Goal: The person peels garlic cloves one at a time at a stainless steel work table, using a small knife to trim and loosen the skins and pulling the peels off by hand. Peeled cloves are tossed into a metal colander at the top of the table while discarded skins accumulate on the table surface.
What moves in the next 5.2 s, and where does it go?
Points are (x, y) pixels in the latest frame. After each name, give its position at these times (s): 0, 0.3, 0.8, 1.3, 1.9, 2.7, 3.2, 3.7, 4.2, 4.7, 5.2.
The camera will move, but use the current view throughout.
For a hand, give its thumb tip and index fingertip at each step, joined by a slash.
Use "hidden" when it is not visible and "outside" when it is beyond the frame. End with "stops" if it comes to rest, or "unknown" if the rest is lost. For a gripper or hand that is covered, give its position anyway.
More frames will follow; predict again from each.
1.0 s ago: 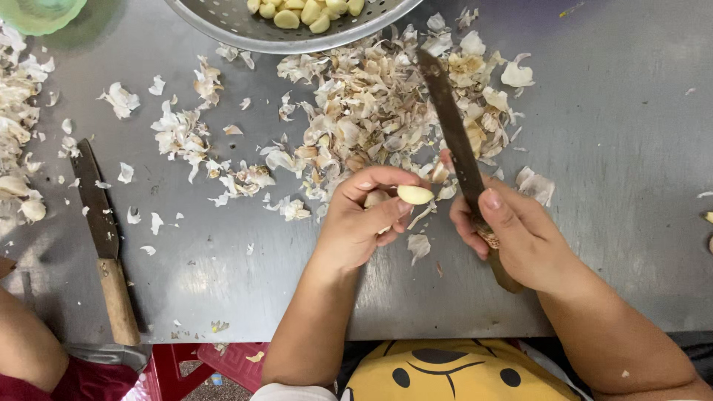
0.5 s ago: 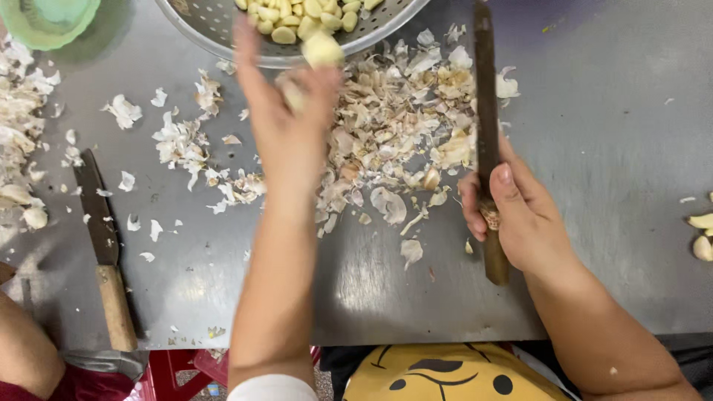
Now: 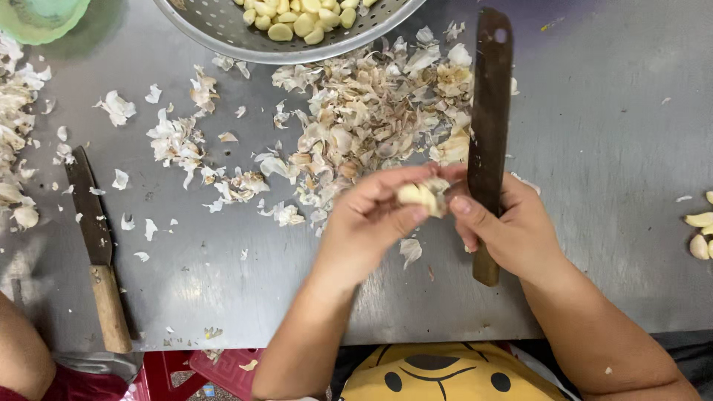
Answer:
broad dark knife with a hole in the blade: (487, 154) (503, 155) (490, 180) (481, 165) (430, 196) (445, 200) (464, 183) (430, 203) (442, 196) (472, 163) (489, 165)
partial garlic bulb with papery skin: (421, 197) (433, 200) (427, 212) (393, 226) (388, 217) (375, 214) (379, 220) (373, 215) (376, 210) (405, 203) (436, 196)
small slender garlic clove: hidden hidden hidden (438, 220) (419, 195) (418, 202) (411, 194) (417, 200) (407, 190) (319, 43) hidden
left hand: (425, 211)/(429, 169) (427, 215)/(432, 173) (425, 223)/(435, 189) (432, 230)/(442, 211) (412, 206)/(413, 184) (402, 200)/(407, 191) (401, 199)/(413, 179) (415, 207)/(409, 192) (409, 200)/(410, 185) (343, 69)/(309, 40) (440, 210)/(444, 147)
right hand: (458, 199)/(445, 175) (451, 203)/(459, 182) (446, 224)/(448, 212) (453, 224)/(444, 174) (454, 224)/(425, 182) (471, 216)/(430, 219) (473, 199)/(467, 141) (452, 229)/(424, 187) (464, 215)/(429, 185) (490, 179)/(451, 156) (455, 208)/(441, 185)

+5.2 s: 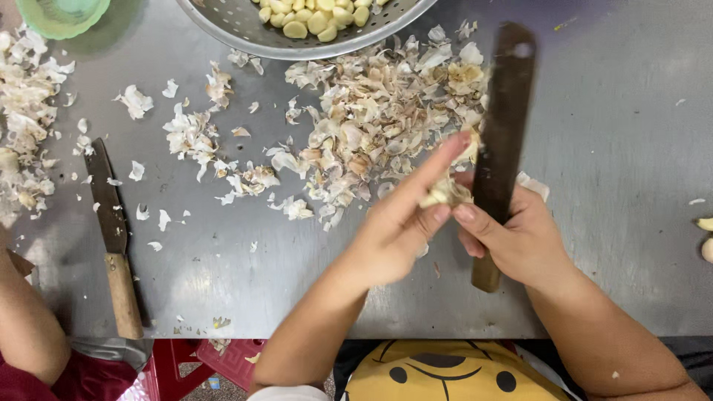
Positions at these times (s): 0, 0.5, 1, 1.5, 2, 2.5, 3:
broad dark knife with a hole in the blade: (498, 165) (502, 175) (481, 196) (509, 170) (472, 194) (495, 171) (434, 207)
partial garlic bulb with papery skin: (443, 194) (449, 207) (440, 211) (444, 209) (437, 206) (418, 196) (419, 179)
left hand: (447, 208)/(453, 144) (456, 237)/(440, 182) (461, 232)/(442, 193) (436, 218)/(453, 190) (432, 223)/(431, 178) (418, 206)/(416, 177) (416, 202)/(408, 168)
right hand: (463, 207)/(449, 183) (464, 198)/(467, 190) (451, 201)/(465, 196) (471, 191)/(474, 190) (443, 216)/(456, 196) (470, 187)/(490, 133) (438, 228)/(440, 166)

